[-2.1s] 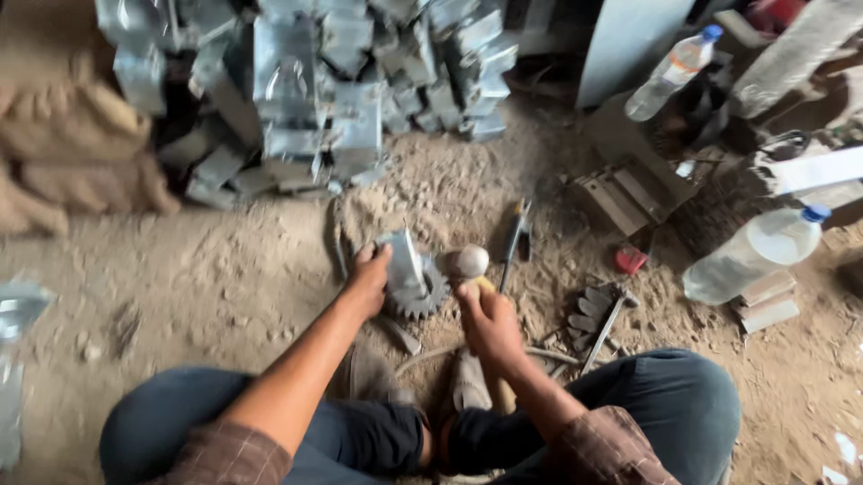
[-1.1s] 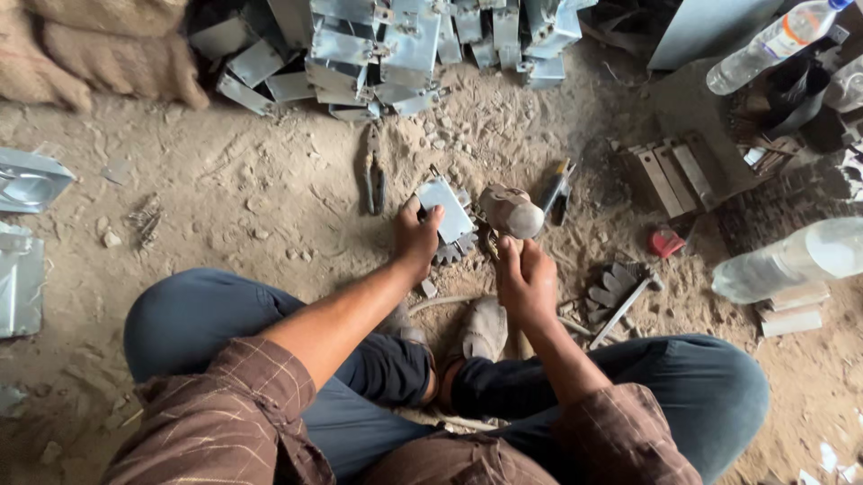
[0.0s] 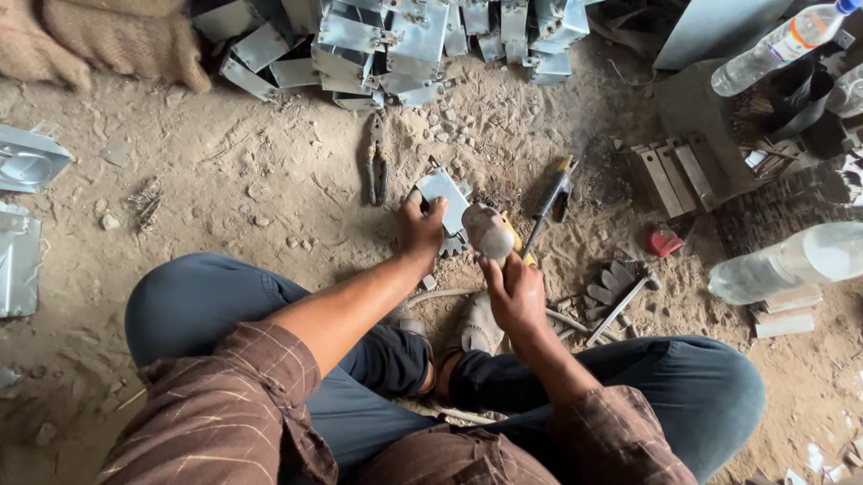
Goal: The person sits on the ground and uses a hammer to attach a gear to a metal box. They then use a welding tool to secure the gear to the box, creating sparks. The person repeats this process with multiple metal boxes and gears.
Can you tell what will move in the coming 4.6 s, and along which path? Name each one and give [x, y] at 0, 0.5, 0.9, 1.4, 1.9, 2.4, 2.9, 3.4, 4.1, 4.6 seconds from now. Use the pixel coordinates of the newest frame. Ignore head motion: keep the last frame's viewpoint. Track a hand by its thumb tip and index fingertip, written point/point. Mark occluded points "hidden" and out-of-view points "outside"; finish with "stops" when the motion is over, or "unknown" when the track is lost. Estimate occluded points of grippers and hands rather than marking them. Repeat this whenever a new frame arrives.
hammer with wooden handle: [495, 253] [467, 261] [462, 261] [467, 258] [485, 256] [505, 253] [510, 247] [511, 248] [515, 247] [496, 256]
galvanized metal box with ring handle: [442, 199] [431, 204] [433, 205] [434, 203] [440, 204] [446, 213] [449, 212] [441, 216] [457, 225] [411, 223]
left hand: [442, 201]/[441, 202] [428, 203]/[427, 202] [427, 200]/[429, 197] [430, 198]/[434, 194] [436, 208]/[435, 203] [441, 208]/[439, 199] [452, 224]/[437, 229] [436, 269]/[418, 242] [441, 205]/[441, 209] [443, 208]/[431, 215]
right hand: [484, 257]/[494, 264] [462, 271]/[482, 281] [455, 275]/[475, 289] [457, 270]/[478, 281] [473, 262]/[489, 275] [498, 255]/[494, 276] [501, 245]/[497, 271] [501, 243]/[499, 256] [513, 241]/[504, 266] [496, 252]/[489, 281]

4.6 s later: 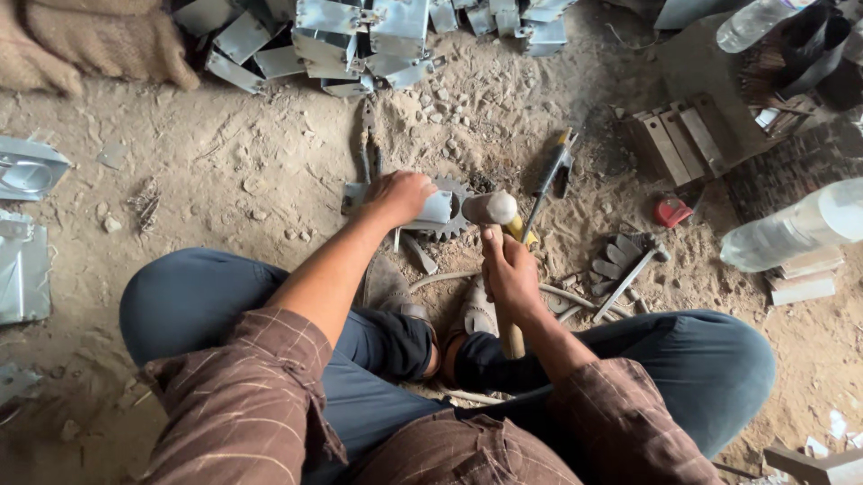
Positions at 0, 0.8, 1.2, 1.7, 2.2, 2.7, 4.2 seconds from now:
hammer with wooden handle: [492, 234] [476, 238] [470, 242] [476, 226] [472, 221] [502, 220] [510, 219]
galvanized metal box with ring handle: [405, 206] [406, 220] [402, 221] [401, 223] [406, 220] [422, 225] [402, 213]
left hand: [436, 188]/[424, 196] [435, 200]/[424, 205] [435, 203]/[426, 205] [427, 202]/[421, 213] [428, 207]/[422, 219] [444, 248]/[447, 228] [417, 205]/[413, 192]
right hand: [491, 230]/[486, 260] [467, 237]/[473, 251] [461, 239]/[471, 251] [469, 219]/[474, 242] [465, 220]/[478, 246] [485, 218]/[489, 231] [516, 216]/[502, 240]

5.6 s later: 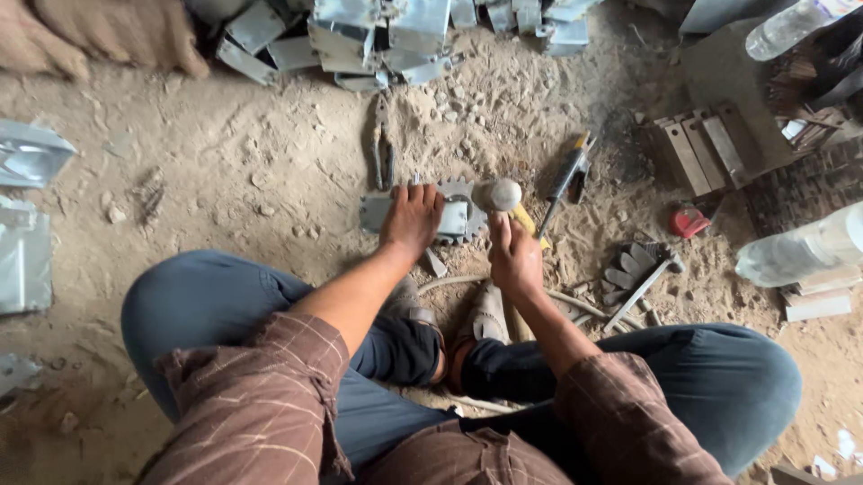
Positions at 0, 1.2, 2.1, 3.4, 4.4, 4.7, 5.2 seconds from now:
hammer with wooden handle: [500, 220] [502, 219] [535, 237] [558, 222] [484, 241] [485, 236] [494, 221]
galvanized metal box with ring handle: [418, 213] [413, 222] [490, 233] [419, 217] stops
left hand: [425, 216]/[425, 195] [406, 194]/[401, 180] [452, 209]/[484, 202] [418, 236]/[436, 199] [416, 229]/[438, 205] stops
right hand: [497, 218]/[494, 244] [473, 222]/[480, 236] [519, 241]/[506, 244] [551, 217]/[534, 239] [477, 236]/[486, 255] [479, 229]/[484, 247] [489, 215]/[484, 242]

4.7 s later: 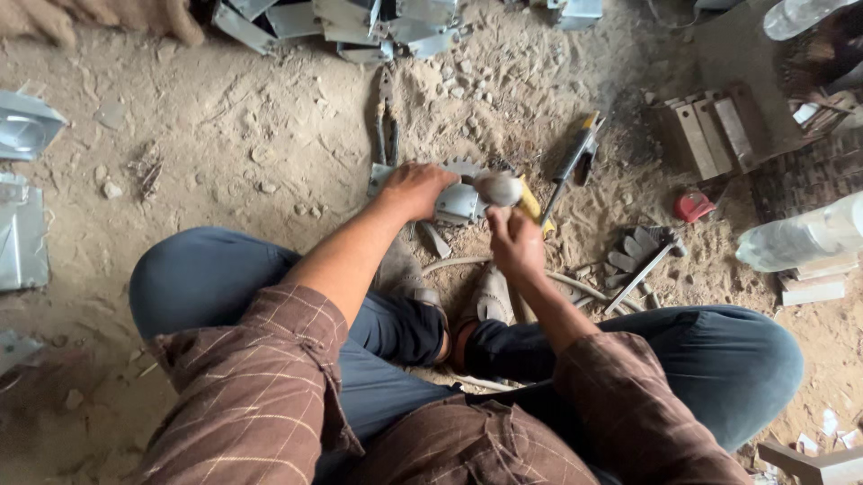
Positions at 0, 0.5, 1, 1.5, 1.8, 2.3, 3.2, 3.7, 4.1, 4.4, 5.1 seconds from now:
hammer with wooden handle: [499, 213] [509, 197] [521, 194] [580, 187] [589, 197] [574, 199] [545, 195] [522, 217] [506, 222] [516, 212] [526, 196]
galvanized metal box with ring handle: [429, 194] [428, 196] [430, 182] [519, 159] [509, 181] [506, 196] [431, 182] [434, 185] [435, 186] [435, 186] [426, 197]
left hand: [427, 204]/[452, 183] [428, 208]/[447, 185] [425, 210]/[447, 177] [498, 199]/[498, 143] [515, 215]/[516, 196] [507, 192]/[502, 176] [441, 172]/[441, 160] [437, 180]/[441, 165] [437, 180]/[441, 166] [439, 183]/[440, 167] [427, 184]/[429, 165]
right hand: [493, 206]/[498, 225] [504, 191]/[498, 219] [516, 195]/[510, 225] [554, 183]/[562, 186] [580, 181]/[570, 183] [541, 200]/[558, 194] [539, 197]/[530, 201] [513, 213]/[514, 222] [507, 218]/[513, 219] [508, 206]/[514, 217] [523, 190]/[515, 207]

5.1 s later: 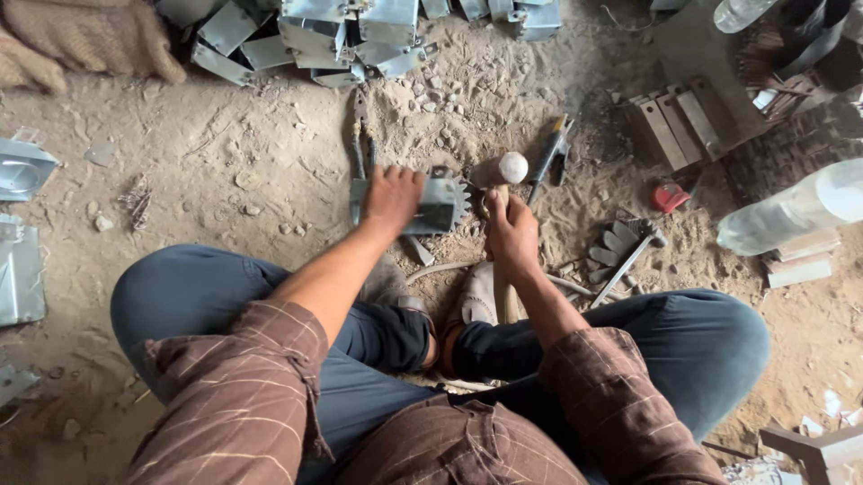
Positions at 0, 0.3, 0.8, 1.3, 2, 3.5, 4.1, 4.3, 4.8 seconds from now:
hammer with wooden handle: [499, 197] [552, 188] [539, 198] [455, 210] [449, 194] [525, 204] [525, 219] [523, 212] [501, 280]
galvanized metal box with ring handle: [407, 206] [427, 182] [461, 194] [447, 210] [452, 209] [459, 197] [460, 204] [461, 194] [426, 197]
left hand: [408, 194]/[408, 176] [399, 165]/[401, 155] [431, 199]/[425, 184] [432, 206]/[430, 187] [441, 212]/[432, 196] [429, 197]/[428, 187] [430, 198]/[429, 184] [433, 202]/[429, 184] [407, 199]/[407, 201]
right hand: [495, 191]/[490, 209] [549, 180]/[534, 198] [535, 194]/[526, 211] [451, 214]/[468, 226] [447, 198]/[464, 215] [519, 206]/[518, 210] [518, 210]/[518, 222] [514, 207]/[512, 217] [490, 280]/[490, 288]

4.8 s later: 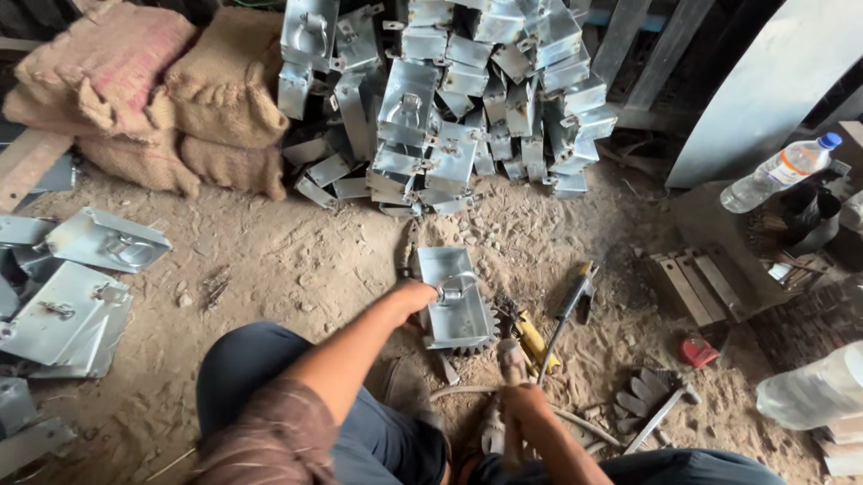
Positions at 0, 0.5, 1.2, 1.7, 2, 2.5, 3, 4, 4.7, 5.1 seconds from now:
hammer with wooden handle: [512, 384] [488, 397] [498, 391] stops
galvanized metal box with ring handle: [453, 296] [482, 275] [489, 266] [491, 210] [486, 120] [451, 116] stops
left hand: [437, 296]/[436, 299] [465, 284]/[463, 291] [476, 272]/[477, 274] [462, 244]/[435, 225] [460, 280]/[445, 260] [452, 310]/[449, 288] [448, 304]/[441, 289] [440, 296]/[442, 271] [488, 267]/[524, 266] [199, 262]/[177, 245]
right hand: [502, 386]/[502, 393] [485, 363]/[484, 372] [529, 301]/[479, 292] [505, 249]/[481, 262] [463, 168]/[489, 125] [449, 162]/[461, 134] [458, 257]/[450, 222] [519, 331]/[516, 273] [501, 304]/[518, 282] [501, 367]/[497, 345]

